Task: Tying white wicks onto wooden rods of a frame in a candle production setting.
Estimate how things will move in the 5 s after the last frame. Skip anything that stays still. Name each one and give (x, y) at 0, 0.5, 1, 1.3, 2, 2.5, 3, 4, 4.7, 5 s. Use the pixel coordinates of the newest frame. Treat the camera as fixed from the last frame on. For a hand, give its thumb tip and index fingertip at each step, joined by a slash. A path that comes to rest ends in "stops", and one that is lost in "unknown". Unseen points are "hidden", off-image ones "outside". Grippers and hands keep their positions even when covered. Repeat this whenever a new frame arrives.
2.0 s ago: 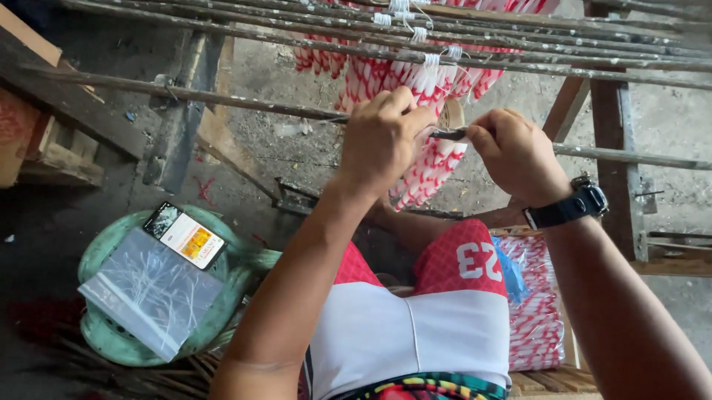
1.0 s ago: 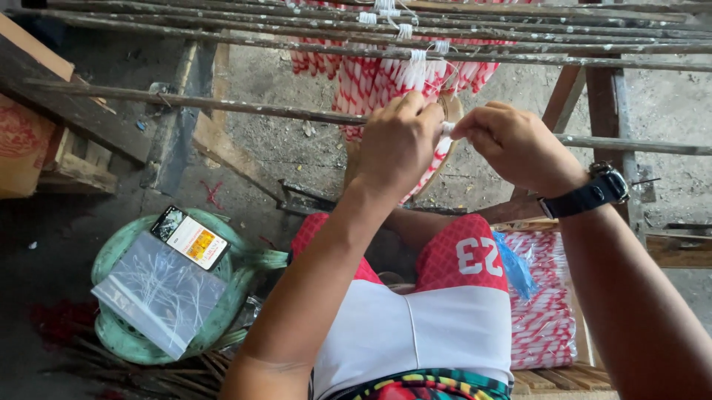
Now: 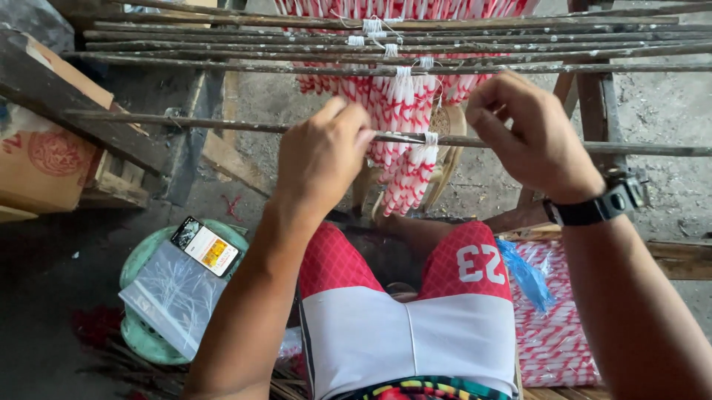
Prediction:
bunch of red-and-white candles: (409, 178) (413, 178) (425, 180) stops
short white string: hidden hidden hidden (448, 122) (468, 91) (467, 100) (487, 94) hidden (457, 143) (456, 141)
left hand: (372, 135)/(359, 134) (394, 140)/(386, 141) (434, 138)/(426, 136) (444, 123)/(438, 126) (460, 115)/(453, 112) (460, 123)/(452, 126) (484, 106)/(481, 84) (474, 154)/(466, 157) (449, 140)/(446, 150) (456, 138)/(455, 140)
right hand: (475, 111)/(478, 123) (441, 133)/(442, 133) (448, 120)/(448, 122) (465, 122)/(455, 116) (463, 94)/(464, 101) (484, 89)/(478, 89) (495, 88)/(485, 90) (458, 156)/(440, 169) (462, 141)/(467, 150) (461, 140)/(468, 151)

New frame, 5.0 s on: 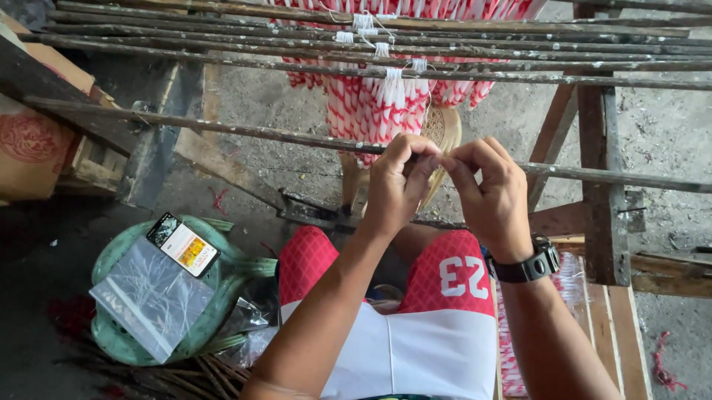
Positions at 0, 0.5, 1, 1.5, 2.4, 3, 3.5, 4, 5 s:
wax-speckled wooden rod: (373, 148) (373, 148) (373, 148) (373, 148) (373, 148) (373, 148) (394, 146) (394, 108) (399, 75)
bunch of red-and-white candles: (407, 192) (407, 192) (407, 192) (407, 192) hidden hidden (408, 188) (411, 161) (410, 121)
short white string: (438, 157) (440, 156) (448, 152) (445, 151) (458, 150) hidden hidden hidden (444, 106)
left hand: (438, 153)/(437, 155) (440, 151)/(440, 152) (441, 145)/(442, 146) (443, 139)/(442, 146) (448, 150)/(452, 147) (478, 149)/(485, 145) (421, 151)/(426, 155) (344, 91)/(317, 51) outside
right hand: (443, 155)/(450, 168) (447, 154)/(449, 166) (459, 137)/(459, 144) (453, 147)/(458, 148) (472, 140)/(473, 147) (487, 148)/(486, 151) (458, 154)/(458, 133) (471, 103)/(478, 71) (490, 48)/(501, 26)

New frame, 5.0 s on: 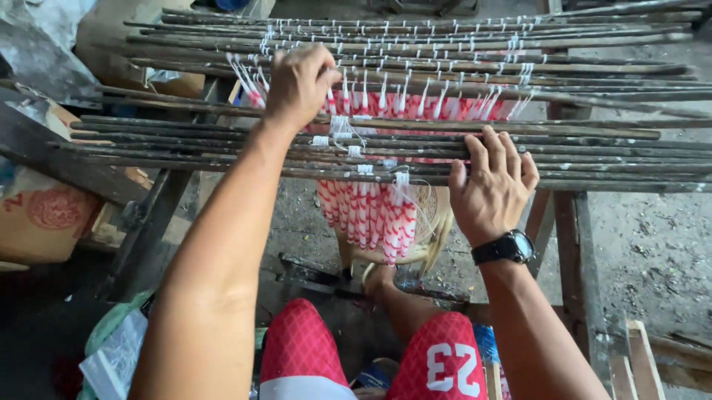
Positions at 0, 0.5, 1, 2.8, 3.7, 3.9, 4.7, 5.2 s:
thin brown wooden rod: (389, 80) (349, 95) (257, 131) (324, 239) (313, 245) (312, 246) (315, 251) (313, 244)
set of red-and-white candles: (389, 106) (364, 167) (323, 267) (328, 267) (299, 281) (302, 279) (311, 282) (322, 273)
right hand: (457, 160)/(469, 139) (474, 165)/(479, 140) (647, 356)/(630, 299) (474, 290)/(484, 260) (445, 284)/(464, 261) (443, 285)/(463, 261) (444, 289)/(468, 259) (452, 281)/(468, 256)

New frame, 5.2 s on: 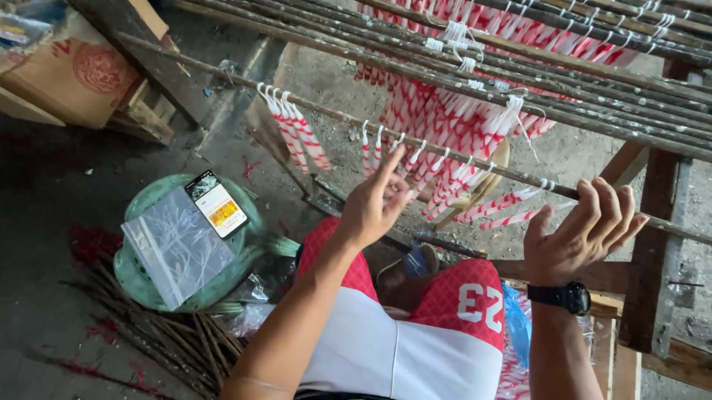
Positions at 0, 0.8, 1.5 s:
thin brown wooden rod: (417, 144) (435, 146) (433, 144)
set of red-and-white candles: (417, 176) (429, 180) (396, 174)
left hand: (411, 192)/(397, 149) (425, 197)/(419, 154) (278, 101)/(267, 96)
right hand: (553, 207)/(580, 185) (572, 215)/(591, 182) (506, 219)/(530, 183)

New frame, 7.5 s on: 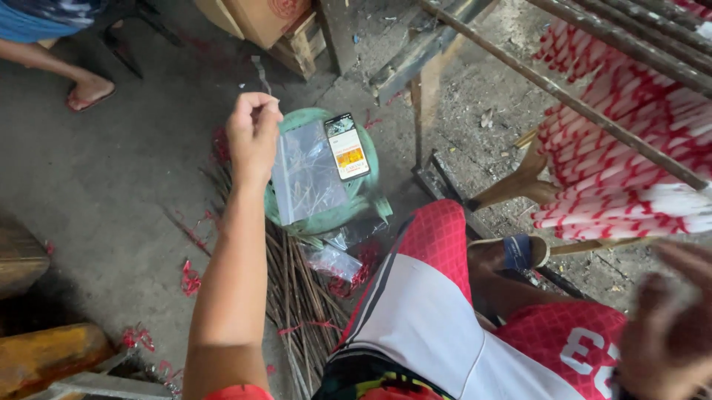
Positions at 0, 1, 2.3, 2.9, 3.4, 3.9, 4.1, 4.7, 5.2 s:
set of red-and-white candles: (629, 211) (629, 211) (630, 221) (608, 208) (613, 220) (615, 240) (621, 225) (621, 227) (620, 230)
short white string: (270, 102) (537, 255) outside (710, 131) outside outside outside (707, 133) (703, 131)
left hand: (270, 105)/(271, 102) (507, 252)/(506, 252) (703, 144)/(691, 140) (704, 133)/(683, 132) (703, 108)/(678, 121) (702, 124)/(681, 129) (701, 121)/(680, 132) (692, 119)/(673, 129) (689, 121)/(666, 130)
right hand: (643, 271)/(637, 251) (541, 282)/(532, 252) (689, 211)/outside (696, 201)/(696, 217) outside outside (688, 205)/outside outside outside

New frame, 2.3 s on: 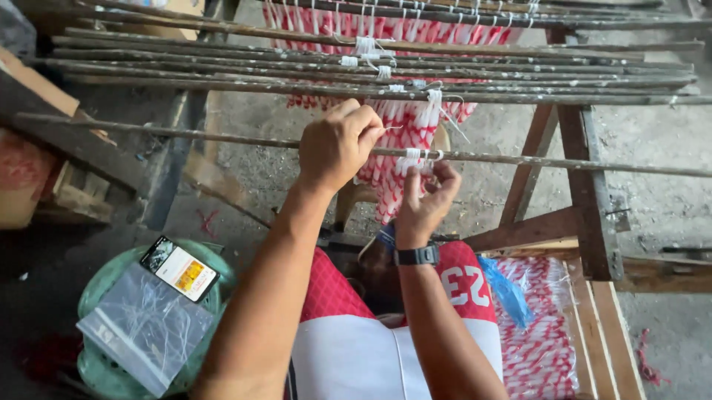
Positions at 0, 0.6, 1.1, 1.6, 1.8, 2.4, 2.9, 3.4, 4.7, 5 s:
set of red-and-white candles: (400, 187) (384, 187) (382, 198) (396, 208) (394, 195) (397, 195) (398, 198) (393, 194) (404, 199) (402, 192)
short white string: (387, 128) (374, 122) (370, 117) (373, 125) (374, 124) (369, 126) (363, 128) (376, 145) (424, 142) (425, 137)
left hand: (378, 130)/(370, 132) (373, 124)/(362, 130) (359, 112)/(354, 126) (361, 123)/(354, 133) (360, 122)/(356, 134) (358, 121)/(353, 133) (354, 125)/(348, 137) (377, 141)/(365, 144) (415, 143)/(408, 143) (397, 145)/(395, 154)
right hand: (410, 166)/(436, 163) (409, 158)/(418, 167) (407, 156)/(411, 163) (415, 160)/(420, 158) (403, 166)/(425, 153) (424, 155)/(430, 156) (426, 148)/(441, 145) (424, 150)/(428, 155) (426, 148)/(431, 153) (457, 141)/(440, 132)

